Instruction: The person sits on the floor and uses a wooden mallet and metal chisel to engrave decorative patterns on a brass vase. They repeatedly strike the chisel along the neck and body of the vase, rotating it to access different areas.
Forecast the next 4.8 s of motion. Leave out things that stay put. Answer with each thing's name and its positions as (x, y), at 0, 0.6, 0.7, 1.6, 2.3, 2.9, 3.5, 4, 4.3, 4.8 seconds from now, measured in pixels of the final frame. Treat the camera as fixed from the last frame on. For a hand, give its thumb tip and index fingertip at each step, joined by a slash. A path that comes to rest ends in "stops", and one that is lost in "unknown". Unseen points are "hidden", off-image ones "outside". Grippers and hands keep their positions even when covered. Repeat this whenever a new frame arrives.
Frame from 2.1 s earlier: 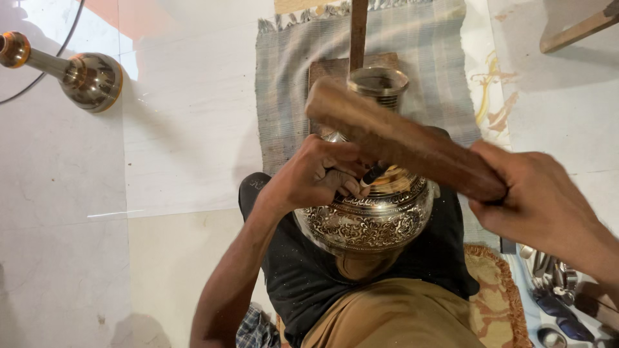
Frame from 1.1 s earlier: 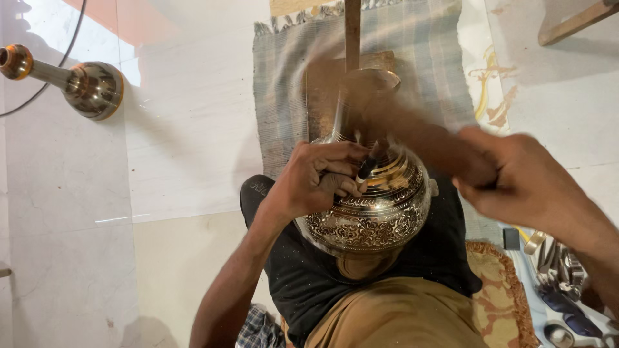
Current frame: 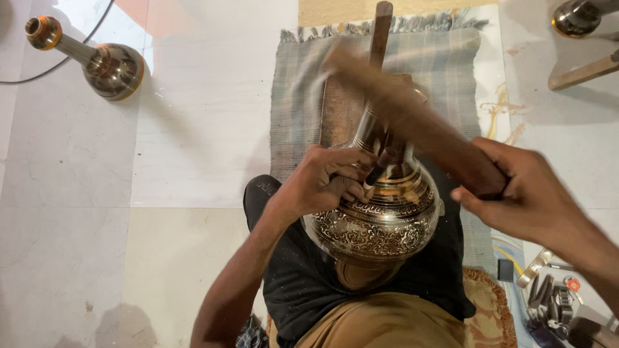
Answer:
wooden mallet: (416, 122) (426, 128) (459, 117) (451, 130) (432, 121) (432, 92) (431, 85) (406, 115) (423, 115) (431, 117)
black-handled metal chisel: (377, 171) (380, 172) (381, 172) (384, 175) (384, 165) (367, 157) (369, 159) (372, 161) (372, 164) (376, 168)
left hand: (353, 178)/(378, 161) (349, 177)/(379, 160) (350, 177)/(379, 163) (340, 179)/(385, 163) (353, 181)/(382, 156) (339, 174)/(369, 150) (342, 173)/(368, 148) (343, 169)/(371, 152) (344, 170)/(373, 155) (345, 169)/(376, 155)
right hand: (454, 199)/(456, 180) (452, 199)/(456, 178) (459, 204)/(461, 186) (459, 203)/(465, 188) (466, 190)/(470, 172) (446, 182)/(456, 164) (453, 181)/(449, 164) (449, 186)/(448, 170) (450, 191)/(452, 172) (451, 193)/(456, 178)

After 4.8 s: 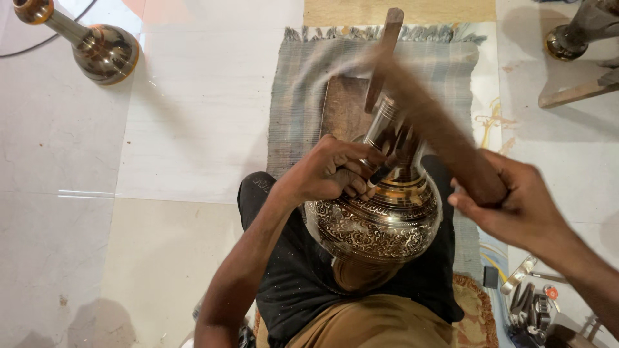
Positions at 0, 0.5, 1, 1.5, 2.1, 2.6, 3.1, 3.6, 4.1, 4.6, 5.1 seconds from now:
wooden mallet: (438, 128) (427, 129) (442, 101) (441, 124) (428, 131) (453, 111) (429, 134) (465, 116) (437, 129) (439, 93) (455, 69)
black-handled metal chisel: (381, 173) (382, 166) (375, 163) (376, 164) (381, 164) (384, 166) (385, 164) (386, 160) (387, 158) (379, 153) (380, 158)
left hand: (349, 172)/(383, 160) (361, 174)/(385, 154) (347, 170)/(377, 154) (355, 170)/(377, 154) (348, 171)/(382, 153) (350, 169)/(385, 155) (352, 172)/(387, 151) (355, 175)/(387, 150) (355, 173)/(385, 145) (350, 164)/(379, 139) (352, 167)/(381, 144)
right hand: (453, 202)/(458, 188) (465, 192)/(466, 175) (447, 196)/(454, 177) (459, 192)/(460, 176) (456, 194)/(459, 177) (453, 192)/(459, 175) (459, 198)/(466, 178) (466, 193)/(470, 173) (471, 196)/(472, 176) (449, 180)/(457, 157) (454, 176)/(460, 158)

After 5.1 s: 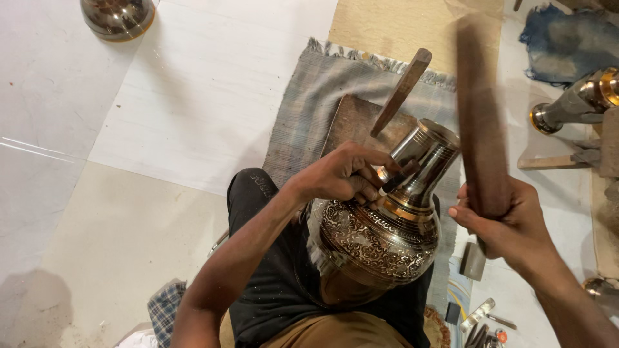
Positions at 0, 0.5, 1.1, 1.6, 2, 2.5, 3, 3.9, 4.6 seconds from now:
wooden mallet: (481, 121) (432, 161) (431, 175) (443, 182) (510, 169) (520, 191) (492, 194) (473, 171) (451, 186)
black-handled metal chisel: (396, 180) (395, 187) (392, 194) (401, 191) (397, 173) (409, 194) (403, 186) (406, 193) (404, 197)
left hand: (365, 182)/(402, 168) (360, 188)/(404, 174) (358, 190)/(403, 182) (381, 194)/(410, 181) (382, 190)/(406, 170) (379, 196)/(410, 181) (377, 193)/(406, 176) (373, 189)/(410, 179) (367, 193)/(410, 183)
right hand: (457, 212)/(464, 198) (459, 219)/(467, 207) (463, 232)/(468, 219) (467, 240)/(475, 228) (464, 246)/(476, 225) (470, 279)/(488, 247) (481, 286)/(494, 253) (473, 250)/(481, 224) (472, 252)/(482, 233)

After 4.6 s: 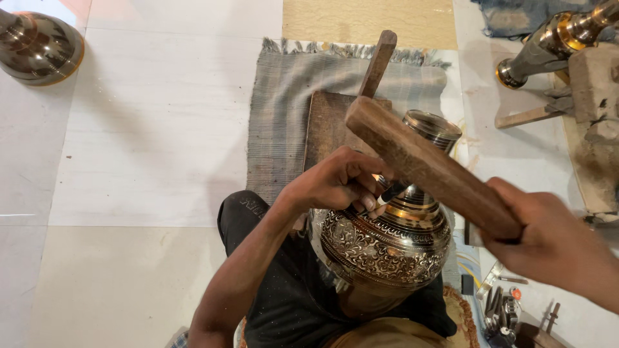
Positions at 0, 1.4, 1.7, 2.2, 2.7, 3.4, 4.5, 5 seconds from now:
wooden mallet: (435, 169) (489, 125) (457, 141) (511, 90) (440, 155) (464, 171) (509, 113) (515, 97)
black-handled metal chisel: (393, 191) (396, 188) (390, 179) (388, 181) (387, 186) (391, 189) (397, 184) (385, 175)
left hand: (355, 195)/(396, 177) (368, 196)/(399, 174) (355, 186)/(392, 166) (359, 192)/(391, 170) (358, 194)/(397, 173) (363, 197)/(398, 180) (374, 199)/(400, 171) (359, 188)/(389, 164)
right hand: (470, 231)/(474, 210) (462, 218)/(471, 199) (464, 225)/(464, 195) (469, 211)/(473, 185) (471, 215)/(481, 195) (476, 227)/(482, 206) (472, 212)/(481, 192) (472, 206)/(482, 188)

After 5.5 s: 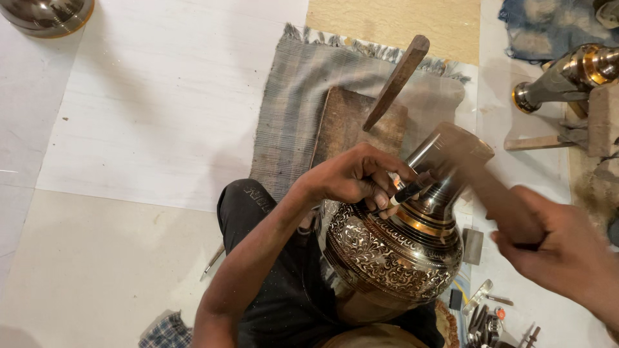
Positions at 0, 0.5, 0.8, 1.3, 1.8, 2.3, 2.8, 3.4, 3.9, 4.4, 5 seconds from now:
wooden mallet: (491, 189) (510, 150) (459, 176) (519, 166) (504, 148) (489, 160) (470, 145) (502, 137) (456, 173) (542, 150) (458, 173)
black-handled metal chisel: (407, 191) (408, 195) (406, 195) (408, 196) (412, 193) (401, 180) (404, 185) (407, 187) stops
left hand: (380, 200)/(414, 179) (376, 199)/(416, 183) (378, 201)/(416, 184) (380, 200)/(417, 186) (389, 202)/(418, 179) (364, 186)/(407, 170) (370, 192)/(408, 176) (383, 197)/(415, 176) (382, 197)/(412, 180) (378, 196)/(413, 183) (384, 197)/(416, 178)
right hand: (489, 239)/(499, 218) (483, 234)/(492, 217) (486, 236)/(496, 217) (489, 246)/(500, 228) (485, 228)/(495, 209) (479, 240)/(488, 217) (480, 224)/(492, 201) (479, 221)/(491, 204) (484, 232)/(498, 216) (479, 228)/(491, 221) (477, 235)/(488, 215)

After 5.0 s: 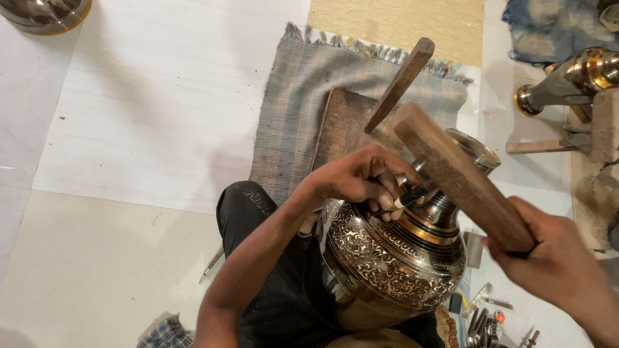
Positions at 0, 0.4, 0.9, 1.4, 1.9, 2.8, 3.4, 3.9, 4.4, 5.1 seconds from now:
wooden mallet: (464, 179) (508, 162) (463, 241) (437, 243) (436, 243) (481, 210) (469, 205) (459, 219) (464, 211) (454, 221)
black-handled metal chisel: (411, 196) (392, 154) (397, 178) (453, 199) (438, 201) (431, 199) (429, 198) (434, 200) (426, 201) (423, 199)
engraved brass vase: (402, 246) (402, 246) (402, 246) (406, 225) (387, 225) (369, 217) stops
left hand: (388, 204)/(421, 184) (377, 173)/(390, 154) (395, 207)/(399, 172) (422, 217)/(453, 193) (408, 220)/(437, 196) (401, 219)/(431, 188) (397, 217)/(427, 189) (396, 221)/(428, 192) (393, 220)/(424, 188) (389, 211)/(422, 185)
right hand: (485, 242)/(496, 222) (481, 244)/(491, 222) (439, 273)/(442, 251) (426, 284)/(446, 251) (434, 291)/(451, 253) (469, 263)/(488, 220) (463, 264)/(478, 221) (468, 266)/(476, 222) (465, 260)/(480, 220) (457, 268)/(470, 224)

